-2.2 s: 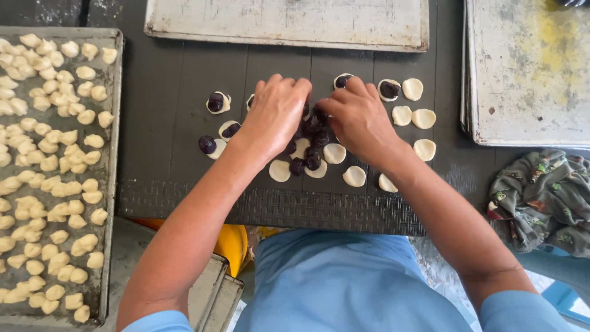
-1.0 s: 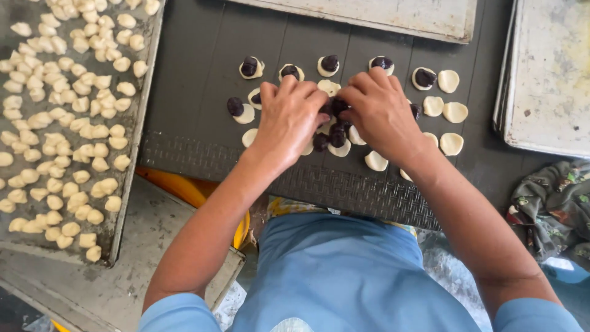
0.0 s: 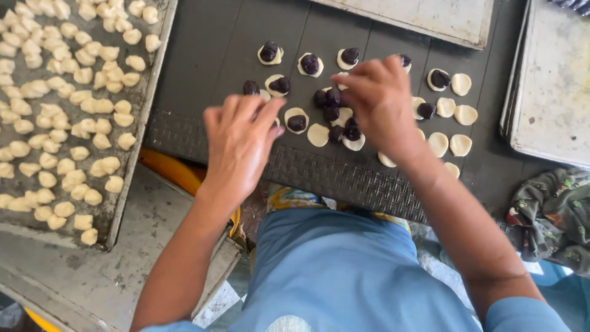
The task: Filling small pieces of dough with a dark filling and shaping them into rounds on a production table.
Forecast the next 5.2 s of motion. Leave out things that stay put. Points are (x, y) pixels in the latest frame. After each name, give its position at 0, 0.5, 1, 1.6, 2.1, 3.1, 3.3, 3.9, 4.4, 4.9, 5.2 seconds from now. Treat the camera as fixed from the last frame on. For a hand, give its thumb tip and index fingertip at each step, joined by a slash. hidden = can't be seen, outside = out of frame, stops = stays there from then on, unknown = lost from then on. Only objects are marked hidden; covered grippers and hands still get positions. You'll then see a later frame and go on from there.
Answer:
dark filling ball: hidden hidden hidden hidden hidden (355, 117) (353, 115) (314, 90) (331, 94) stops
left hand: (281, 127)/(283, 105) (323, 100)/(320, 92) (320, 100)/(316, 96) (327, 139)/(327, 131) (340, 134)/(345, 133) (351, 127)/(361, 110) (343, 119)/(357, 104) (310, 100)/(320, 82) (313, 89)/(329, 86) (360, 90)/(364, 88) (361, 96)/(367, 84)
right hand: (339, 95)/(333, 81) (353, 86)/(356, 70) (325, 98)/(329, 92) (388, 155)/(393, 141) (364, 139)/(369, 127) (392, 127)/(397, 116) (390, 130)/(389, 123) (346, 101)/(343, 99) (354, 108)/(358, 106) (363, 116)/(383, 108) (405, 104)/(417, 102)

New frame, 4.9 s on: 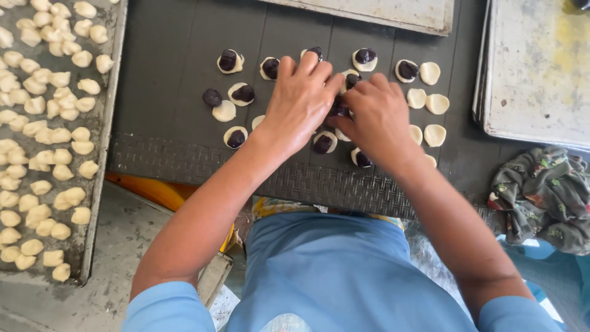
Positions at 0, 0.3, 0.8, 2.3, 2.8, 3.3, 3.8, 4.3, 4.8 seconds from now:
handful of dark filling balls: hidden hidden hidden outside outside outside outside (582, 58) (461, 103)
left hand: (323, 92)/(326, 89) (324, 98)/(328, 85) (404, 153)/(407, 156) unknown
right hand: (330, 117)/(348, 108) (368, 103)/(379, 100) (409, 130)/(409, 119) outside unknown

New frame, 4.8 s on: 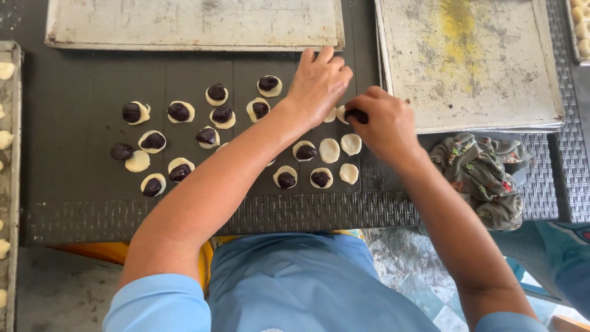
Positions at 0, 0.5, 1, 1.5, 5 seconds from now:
pale dough disc: (153, 185) (153, 185) (153, 185) (153, 185) (163, 177)
handful of dark filling balls: (358, 115) (381, 101) (370, 138) (380, 130) hidden
dark filling ball: (152, 187) (152, 187) (152, 187) (152, 187) (162, 178)
left hand: (329, 90)/(337, 83) (365, 110)/(360, 92) (320, 106)/(328, 105) (382, 150)/(376, 119) (146, 190)/(126, 176)
right hand: (350, 115)/(349, 109) (369, 97)/(366, 91) (358, 147)/(355, 134) (386, 115)/(375, 103) (350, 144)/(337, 132)

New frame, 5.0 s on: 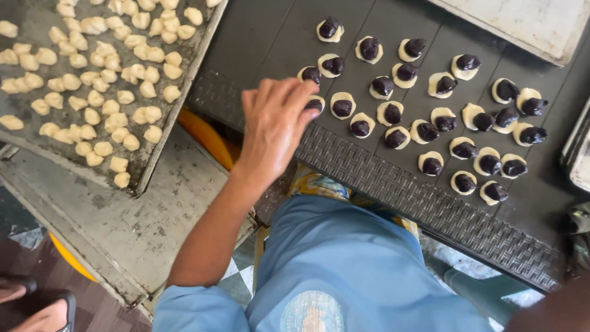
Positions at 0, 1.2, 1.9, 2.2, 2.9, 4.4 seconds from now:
pale dough disc: (314, 105) (302, 113) (283, 115) (286, 130) (284, 120) (281, 122)
dark filling ball: (313, 106) hidden (291, 114) hidden hidden hidden
left hand: (313, 110)/(315, 89) (300, 113)/(303, 97) (286, 107)/(294, 100) (296, 114)/(301, 115) (289, 126)/(283, 111) (285, 129)/(281, 108)
right hand: (528, 167)/(526, 149) (300, 118)/(305, 107) (289, 125)/(288, 99) (284, 130)/(293, 116) (290, 131)/(303, 126) (264, 74)/(255, 27)

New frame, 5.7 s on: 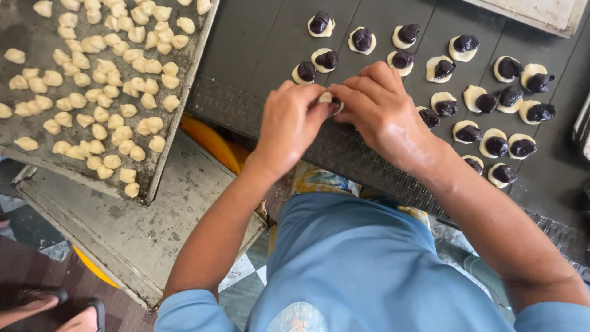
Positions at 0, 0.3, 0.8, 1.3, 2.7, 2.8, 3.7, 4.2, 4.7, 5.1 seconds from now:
pale dough disc: (329, 101) (343, 112) (361, 165) stops
left hand: (335, 105)/(330, 104) (347, 113)/(348, 104) (366, 166)/(373, 147) (363, 184)/(361, 158) (357, 132)/(361, 129) (358, 131)/(363, 113) (373, 129)/(369, 129) (359, 114)/(358, 111) (356, 120)/(375, 87) (353, 125)/(352, 117)
right hand: (333, 111)/(336, 87) (337, 115)/(344, 108) (367, 176)/(375, 168) (372, 176)/(376, 166) (365, 111)/(367, 111) (367, 105)/(372, 112) (359, 142)/(371, 116) (371, 136)/(375, 120) (358, 121)/(371, 126) (358, 131)/(371, 126)

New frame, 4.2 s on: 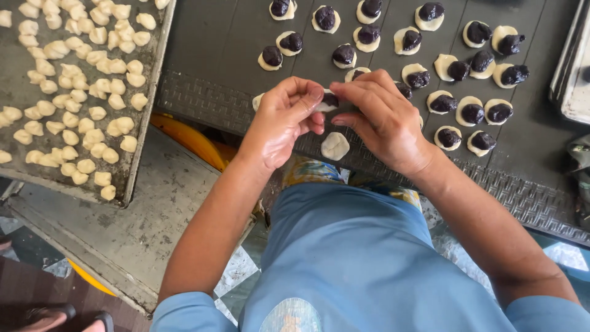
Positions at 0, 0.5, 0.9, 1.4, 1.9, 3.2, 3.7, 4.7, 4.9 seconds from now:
left hand: (322, 92)/(324, 90) (322, 99)/(334, 61) (320, 105)/(317, 96) (314, 108)/(308, 98) (302, 110)/(297, 83) (282, 91)/(285, 76) (265, 66)/(261, 54) (268, 75)/(255, 39) (263, 76)/(254, 60)
right hand: (331, 110)/(333, 93) (324, 100)/(338, 104) (325, 110)/(338, 103) (332, 102)/(335, 93) (302, 83)/(307, 52) (281, 45)/outside (268, 39)/(265, 35) (261, 57)/(265, 59) (269, 76)/(261, 48)

